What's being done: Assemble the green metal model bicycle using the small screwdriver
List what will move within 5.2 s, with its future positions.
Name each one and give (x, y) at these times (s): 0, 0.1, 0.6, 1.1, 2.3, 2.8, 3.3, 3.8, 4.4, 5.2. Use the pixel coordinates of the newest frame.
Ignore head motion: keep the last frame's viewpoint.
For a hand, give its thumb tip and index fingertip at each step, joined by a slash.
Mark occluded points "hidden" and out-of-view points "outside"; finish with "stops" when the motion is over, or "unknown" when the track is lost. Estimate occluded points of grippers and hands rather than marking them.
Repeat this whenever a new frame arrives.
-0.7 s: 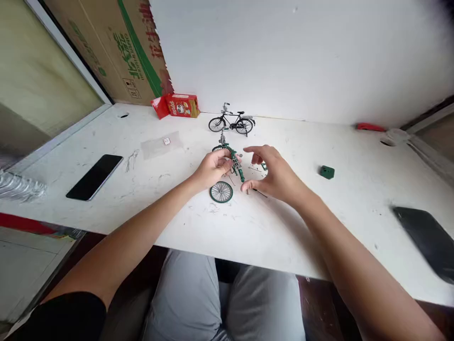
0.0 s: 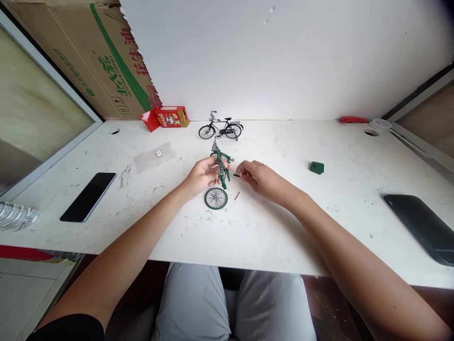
small black screwdriver: (238, 176) (240, 166) (247, 159) (246, 160) (241, 166) (240, 168) (241, 167) (240, 167) (236, 171) (248, 169)
left hand: (228, 170)/(226, 167) (229, 172)/(227, 168) (232, 177)/(234, 172) (233, 177)/(234, 176) (230, 171)/(229, 173) (229, 172)/(229, 175) (230, 173)/(228, 176) (228, 171)/(233, 172) (231, 177)/(230, 177) (231, 170)/(236, 169)
right hand: (245, 176)/(235, 175) (246, 167)/(235, 161) (257, 152)/(256, 153) (253, 154)/(252, 155) (246, 163)/(253, 178) (245, 160)/(252, 179) (248, 157)/(254, 178) (241, 162)/(244, 173) stops

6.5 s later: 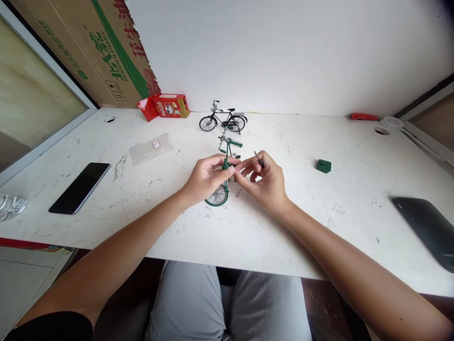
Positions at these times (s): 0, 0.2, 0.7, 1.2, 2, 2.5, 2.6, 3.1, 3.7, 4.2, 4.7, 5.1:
green model bicycle frame: (228, 157) (229, 157) (229, 153) (224, 152) stops
small black screwdriver: (260, 161) (260, 162) (262, 152) (249, 158) (248, 164) (241, 162) (240, 163) (239, 166) (238, 168) stops
left hand: (237, 169)/(240, 163) (237, 168)/(241, 163) (233, 164)/(239, 162) (231, 164)/(235, 162) (228, 163)/(236, 161) (228, 161)/(235, 156) (225, 160)/(232, 154) (224, 161)/(233, 155) stops
right hand: (233, 169)/(259, 172) (232, 170)/(259, 173) (261, 155)/(253, 171) (248, 160)/(244, 153) (242, 163)/(244, 168) (244, 160)/(249, 174) (241, 163)/(245, 174) (244, 161)/(246, 179) (243, 161)/(243, 187) (238, 164)/(236, 178) (238, 164)/(240, 170) (236, 165)/(234, 174)

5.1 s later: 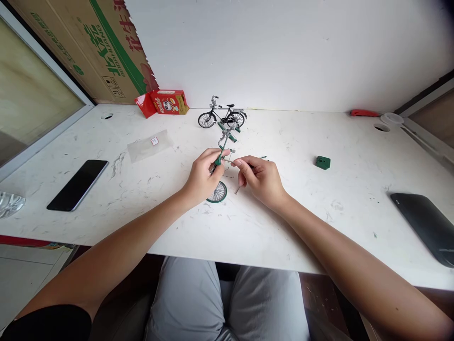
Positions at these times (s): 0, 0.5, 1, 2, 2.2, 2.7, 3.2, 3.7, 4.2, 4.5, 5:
green model bicycle frame: (224, 146) (223, 143) (224, 143) (222, 140) (223, 140) (218, 137) (203, 150) (198, 155) (193, 154) (192, 154) (189, 157)
small black screwdriver: (234, 163) (235, 162) (235, 163) (232, 165) (232, 165) (230, 163) (238, 159) (239, 170) stops
left hand: (224, 160)/(232, 152) (225, 159)/(233, 151) (225, 159)/(233, 152) (220, 159)/(233, 149) (221, 160)/(233, 149) (222, 156)/(231, 148) (203, 142)/(215, 149) (202, 148)/(211, 148) (200, 149)/(210, 146) (202, 147)/(209, 145) (200, 146)/(205, 147)
right hand: (235, 160)/(233, 170) (235, 158)/(238, 165) (234, 159)/(232, 177) (232, 159)/(235, 175) (234, 159)/(234, 175) (233, 157)/(242, 175) (244, 151)/(248, 171) (243, 161)/(240, 161) (234, 150)/(233, 149) (238, 149)/(234, 152) (240, 159)/(237, 166)

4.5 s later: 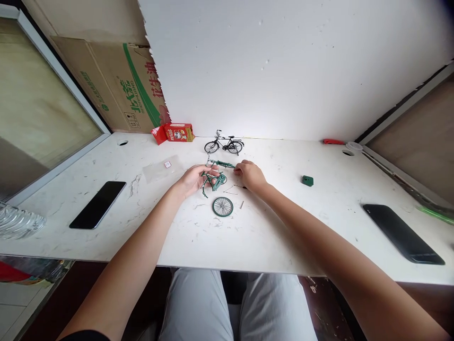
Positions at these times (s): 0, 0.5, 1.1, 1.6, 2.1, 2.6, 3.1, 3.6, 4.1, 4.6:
green spoked model wheel: (222, 207) (222, 207) (222, 207) (223, 209) (227, 209) (238, 188) (232, 182) stops
left hand: (212, 171)/(217, 169) (209, 170)/(213, 170) (195, 163)/(196, 165) (199, 163)/(204, 163) (209, 167)/(215, 167) (236, 197)/(232, 184) (230, 182)/(234, 179) (235, 182)/(230, 171) (235, 184)/(231, 175) (238, 187)/(234, 179)
right hand: (239, 171)/(235, 174) (242, 180)/(240, 186) (228, 192)/(225, 194) (221, 209)/(219, 212) (224, 207)/(222, 207) (236, 181)/(235, 181) (234, 184)/(232, 179) (237, 179)/(235, 180) (234, 179)/(236, 181) (237, 179)/(240, 178)

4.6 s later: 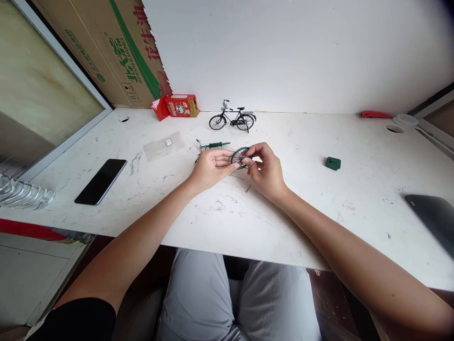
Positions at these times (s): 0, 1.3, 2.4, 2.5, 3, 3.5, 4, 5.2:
green model bicycle frame: (212, 147) (212, 147) (212, 147) (212, 147) (215, 158) (218, 156) (225, 154) (229, 149)
green spoked model wheel: (241, 158) (238, 158) (244, 150) (245, 154) (244, 158) (240, 165) (239, 168) (238, 173)
left hand: (245, 167)/(241, 158) (239, 163)/(244, 155) (205, 133)/(202, 133) (202, 139)/(195, 137) (219, 155)/(215, 154) (226, 160)/(214, 164) (226, 145)/(228, 154) (231, 157)/(228, 150)
right hand: (244, 158)/(248, 156) (243, 159)/(242, 159) (249, 152)/(256, 138) (250, 152)/(252, 144) (248, 155)/(244, 156) (245, 159)/(240, 159) (246, 161)/(246, 157) (237, 167)/(229, 156)

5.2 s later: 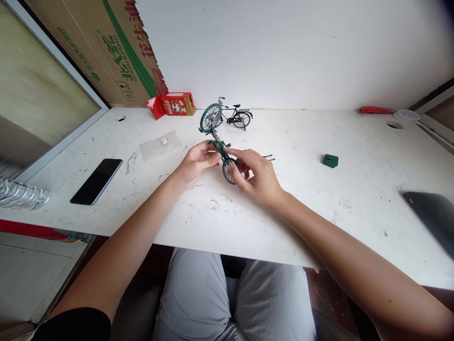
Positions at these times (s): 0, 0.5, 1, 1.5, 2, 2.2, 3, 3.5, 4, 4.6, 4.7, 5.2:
green spoked model wheel: (231, 171) (232, 172) (236, 170) (235, 168) (237, 163) (236, 166) (243, 162) (242, 161) stops
left hand: (224, 155)/(222, 148) (219, 149)/(224, 147) (218, 145)/(223, 147) (210, 141)/(211, 142) (208, 140)/(210, 141) (207, 141)/(209, 142) (219, 147)/(222, 149) (224, 152)/(224, 145) (227, 156)/(221, 144) (227, 155)/(215, 143) (227, 154)/(215, 145) (224, 151)/(214, 147)
right hand: (231, 165)/(222, 154) (230, 166)/(223, 160) (231, 167)/(224, 163) (235, 162)/(239, 147) (235, 162)/(240, 152) (233, 167)/(233, 162) (238, 161)/(231, 156) (242, 161)/(225, 160) (238, 160)/(231, 156) stops

